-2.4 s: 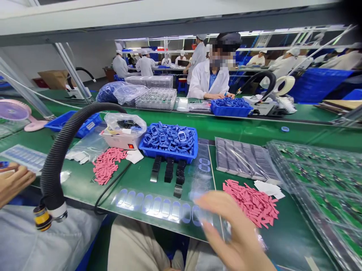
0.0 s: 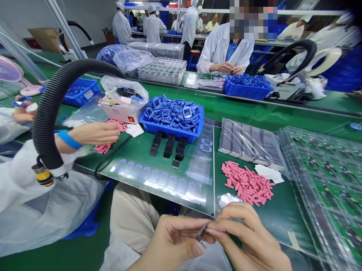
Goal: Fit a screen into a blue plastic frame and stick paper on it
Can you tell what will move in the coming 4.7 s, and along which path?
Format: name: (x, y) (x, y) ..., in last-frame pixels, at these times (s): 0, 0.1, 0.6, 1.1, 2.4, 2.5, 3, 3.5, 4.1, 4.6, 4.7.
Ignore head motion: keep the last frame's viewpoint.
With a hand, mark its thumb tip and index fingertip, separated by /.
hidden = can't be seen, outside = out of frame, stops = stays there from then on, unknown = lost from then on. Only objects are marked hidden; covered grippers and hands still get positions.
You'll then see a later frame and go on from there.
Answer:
small dark glass screen: (201, 232) (203, 233) (204, 233) (210, 234) (205, 229) (211, 234) (208, 236) (210, 239) (213, 240) (197, 208) (197, 207)
left hand: (205, 248)/(211, 223) (207, 251)/(212, 226) (210, 253)/(213, 225) (216, 250)/(217, 225) (204, 233)/(213, 220) (198, 231)/(222, 234) (210, 251)/(215, 225) (219, 259)/(225, 235) (225, 263)/(223, 231) (203, 218)/(199, 197) (204, 219)/(199, 195)
right hand: (216, 223)/(212, 229) (217, 224)/(213, 230) (215, 221)/(212, 228) (218, 225)/(217, 233) (202, 227)/(199, 216) (203, 240)/(205, 223) (224, 226)/(221, 234) (224, 228)/(219, 235) (223, 230)/(220, 237) (233, 201)/(236, 200) (232, 203)/(234, 199)

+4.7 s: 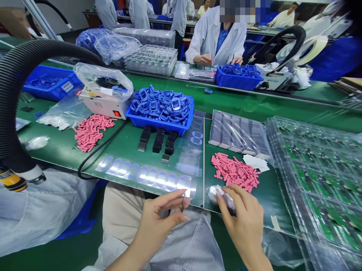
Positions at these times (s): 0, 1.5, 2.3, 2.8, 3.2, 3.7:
small dark glass screen: (183, 203) (213, 187) (213, 206) (184, 228) (170, 229) (176, 227)
blue plastic frame: hidden (148, 103) (204, 226) (171, 222) (170, 229) (176, 227)
left hand: (190, 215)/(186, 190) (158, 100)/(154, 107) (213, 241)/(210, 230) (161, 212)/(178, 213) (155, 218)/(173, 206) (163, 233)/(177, 210)
right hand: (220, 194)/(222, 190) (217, 193)/(214, 183) (216, 221)/(218, 198) (191, 244)/(189, 217) (179, 252)/(176, 216) (179, 237)/(181, 218)

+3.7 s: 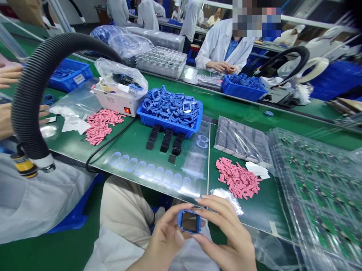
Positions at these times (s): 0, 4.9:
small dark glass screen: (189, 222) (167, 240)
blue plastic frame: (189, 222) (167, 243)
left hand: (178, 227)/(189, 207) (152, 227)/(173, 232)
right hand: (192, 232)/(194, 214) (191, 216)/(180, 224)

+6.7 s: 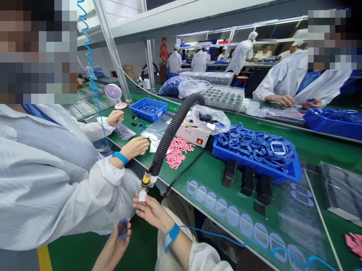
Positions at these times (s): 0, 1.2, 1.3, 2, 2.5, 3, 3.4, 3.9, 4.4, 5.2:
small dark glass screen: (123, 228) outside outside outside hidden hidden hidden hidden hidden hidden
blue plastic frame: (123, 229) outside outside outside outside outside outside outside outside outside
white paper piece: (143, 196) outside outside outside outside outside outside outside outside outside
left hand: (124, 224)/(127, 209) outside/(258, 268) outside outside outside outside outside outside outside outside
right hand: (144, 193)/(137, 196) outside outside outside outside outside outside outside outside outside

